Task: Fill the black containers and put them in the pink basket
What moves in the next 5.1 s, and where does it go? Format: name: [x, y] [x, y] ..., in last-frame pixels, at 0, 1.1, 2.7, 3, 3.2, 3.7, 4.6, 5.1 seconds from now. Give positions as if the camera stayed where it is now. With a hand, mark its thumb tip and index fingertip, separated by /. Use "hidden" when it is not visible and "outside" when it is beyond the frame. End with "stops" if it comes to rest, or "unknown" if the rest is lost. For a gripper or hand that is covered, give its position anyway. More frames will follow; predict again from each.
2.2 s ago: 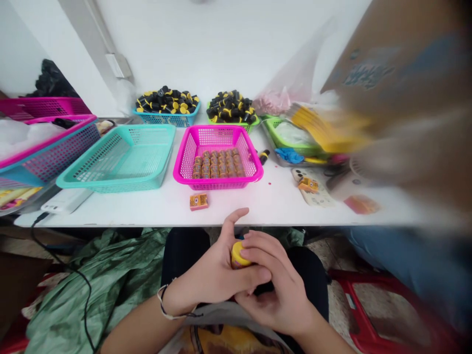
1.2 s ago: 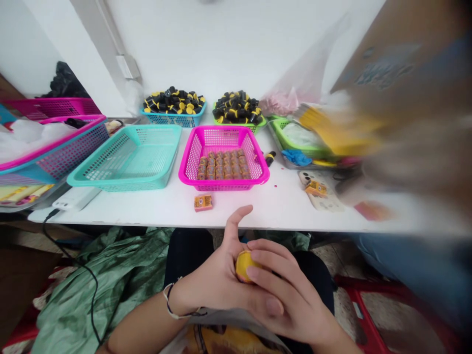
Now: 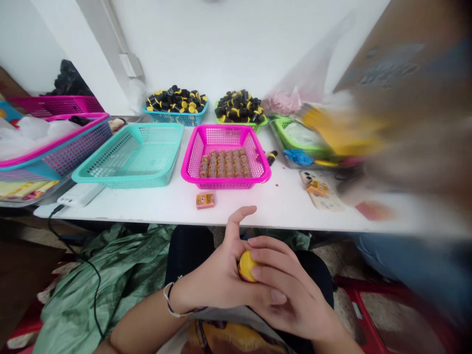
black container with yellow lid and printed label: [249, 265] [245, 253] hidden hidden hidden hidden hidden hidden
black container with yellow lid: hidden hidden [272, 158] [272, 158] [268, 157] [290, 173] [308, 237] [293, 240]
yellow printed label sleeve: hidden hidden hidden hidden hidden [210, 200] [207, 200] [241, 245]
left hand: [285, 306]/[255, 208] [277, 285]/[257, 209] [257, 150]/[257, 145] [254, 151]/[252, 145] [254, 147]/[255, 140] [207, 212]/[212, 201] [194, 206]/[204, 196] [249, 242]/[247, 242]
right hand: [257, 285]/[248, 274] [251, 273]/[246, 260] [305, 225]/[299, 224] [276, 171]/[276, 169] [262, 155]/[265, 150] [279, 173]/[282, 164] [301, 243]/[304, 230] [286, 249]/[292, 235]

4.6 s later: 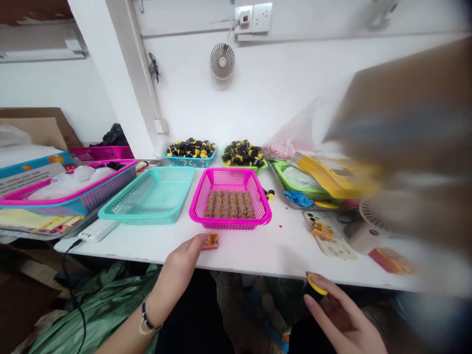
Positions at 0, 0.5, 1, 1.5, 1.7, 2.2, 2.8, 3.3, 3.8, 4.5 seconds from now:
black container with yellow lid: [315, 289] [291, 290] [292, 296] [270, 291] [255, 295] [261, 297] [250, 285] [250, 282] [257, 293] [248, 288]
yellow printed label sleeve: [211, 240] [241, 293] [265, 309] [247, 296] [245, 297] [254, 305] [245, 291] [246, 291] [245, 293] [244, 296]
left hand: [199, 247]/[209, 236] [250, 291]/[248, 290] [254, 301]/[270, 295] [258, 299]/[264, 280] [263, 314]/[260, 277] [262, 311]/[267, 291] [263, 296]/[248, 252] [265, 293]/[246, 244] [242, 288]/[260, 257] [271, 300]/[243, 245]
right hand: [309, 298]/[310, 281] [287, 301]/[290, 284] [300, 298]/[295, 280] [264, 306]/[280, 301] [265, 306]/[271, 303] [263, 299]/[272, 295] [255, 304]/[252, 280] [263, 319]/[259, 270] [254, 308]/[255, 289] [252, 326]/[250, 279]

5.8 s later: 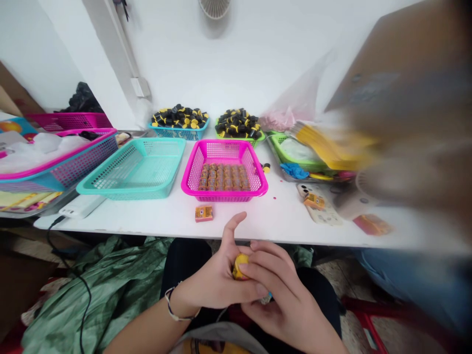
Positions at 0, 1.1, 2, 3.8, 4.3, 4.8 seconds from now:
black container with yellow lid: [241, 266] [241, 268] [244, 269] [240, 164] stops
black container with yellow lid: [266, 168] [266, 168] [266, 168] [266, 168] [270, 174] [292, 270]
left hand: [266, 292]/[241, 211] [265, 288]/[241, 218] [261, 292]/[253, 234] [227, 193]/[234, 201] [193, 221]/[209, 216] [194, 222]/[206, 214]
right hand: [249, 285]/[239, 267] [254, 285]/[248, 258] [258, 258]/[252, 263] [265, 180]/[266, 175] [265, 171]/[268, 166] [288, 274]/[285, 261]

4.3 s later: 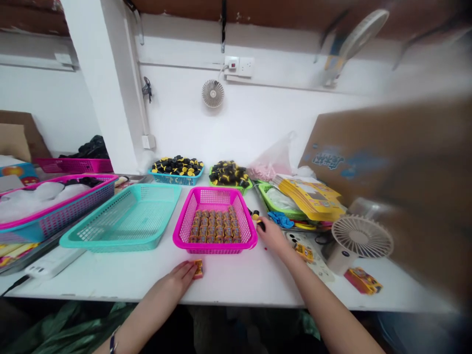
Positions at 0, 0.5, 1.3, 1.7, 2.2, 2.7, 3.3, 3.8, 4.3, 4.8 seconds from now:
black container with yellow lid: [260, 223] [289, 347] [280, 337] outside outside outside outside outside [245, 341] [235, 352]
yellow printed label sleeve: [197, 266] [197, 266] outside outside outside outside outside outside [238, 345] outside
left hand: [180, 278]/[199, 270] [182, 280]/[196, 269] outside outside outside/[248, 340] outside outside outside outside/[238, 328] outside/[245, 290]
right hand: [255, 220]/[257, 215] outside/[281, 334] [282, 338]/[289, 333] outside outside outside outside outside outside/[261, 329] outside/[240, 326]

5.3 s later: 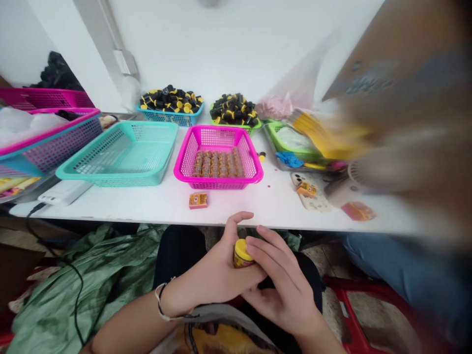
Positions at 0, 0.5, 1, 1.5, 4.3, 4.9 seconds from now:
black container with yellow lid: [243, 253] [244, 262] [244, 283] [236, 282] hidden hidden
black container with yellow lid: [262, 156] [262, 156] [262, 156] [262, 156] hidden [287, 238]
left hand: [267, 273]/[255, 218] [273, 301]/[265, 224] [278, 335]/[276, 237] [274, 335]/[275, 236] [195, 208]/[207, 205] [201, 212]/[205, 204]
right hand: [244, 277]/[246, 248] [243, 295]/[247, 266] [251, 310]/[233, 288] [250, 311]/[233, 291] [253, 165]/[256, 159] [282, 241]/[281, 234]

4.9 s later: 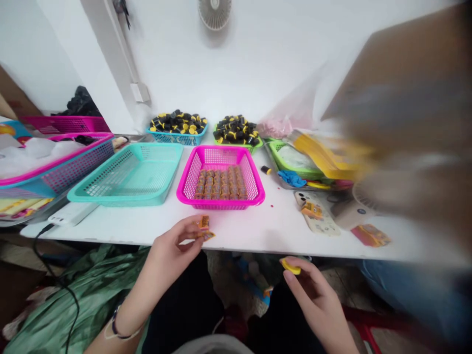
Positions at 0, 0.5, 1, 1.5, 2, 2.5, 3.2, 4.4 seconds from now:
black container with yellow lid: [290, 270] [289, 272] [280, 278] [264, 267] [245, 261] [246, 255] [233, 270] [228, 288]
yellow printed label sleeve: [204, 228] [251, 291] [257, 292] [249, 274] [239, 264] [241, 258] [229, 289] [221, 295]
left hand: [201, 237]/[205, 227] [251, 294]/[257, 272] [252, 297]/[252, 248] [242, 274]/[237, 228] [252, 275]/[222, 210] [252, 269]/[217, 216] [264, 287]/[240, 218] [254, 338]/[244, 224]
right hand: [286, 272]/[284, 263] [289, 270]/[291, 257] [291, 270]/[290, 273] [268, 268]/[277, 275] [252, 264]/[266, 277] [245, 277]/[260, 253] [238, 290]/[233, 263] [223, 318]/[220, 292]

